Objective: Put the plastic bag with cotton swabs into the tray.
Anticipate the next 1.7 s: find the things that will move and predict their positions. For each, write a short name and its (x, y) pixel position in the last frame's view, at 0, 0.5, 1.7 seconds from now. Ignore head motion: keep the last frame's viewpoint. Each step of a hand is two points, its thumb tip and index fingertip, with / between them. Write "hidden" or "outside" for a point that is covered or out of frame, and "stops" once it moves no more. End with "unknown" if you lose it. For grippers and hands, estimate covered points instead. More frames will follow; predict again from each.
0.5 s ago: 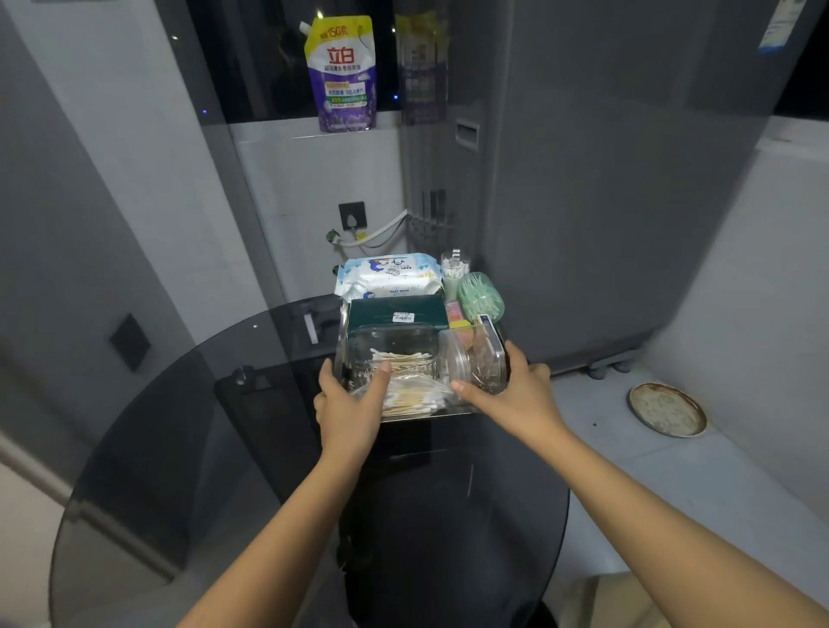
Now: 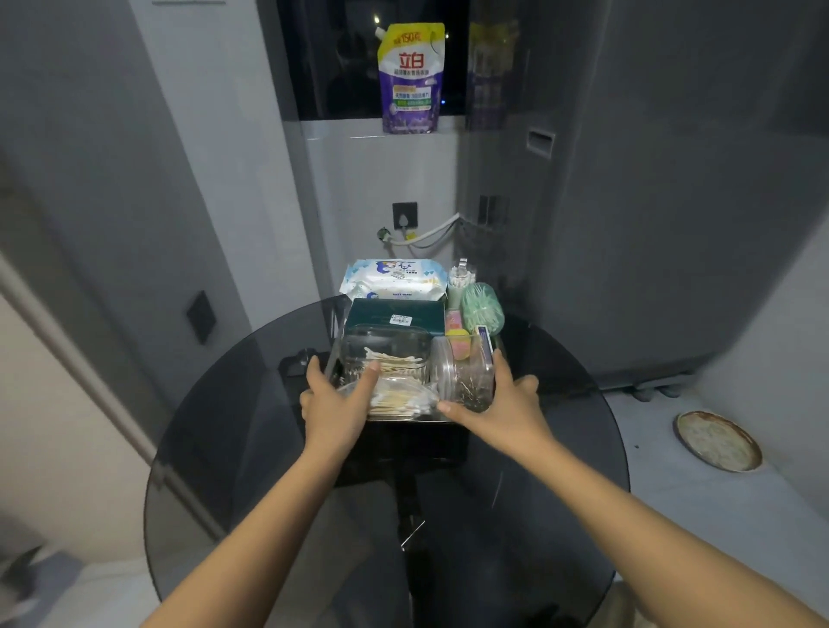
metal tray filled with toiletries: (409, 354) (300, 375) (219, 407)
left hand: (375, 361)/(312, 352) (248, 384)/(184, 392) (154, 418)/(92, 416)
right hand: (435, 404)/(493, 346) (331, 439)/(386, 358) (284, 449)/(312, 378)

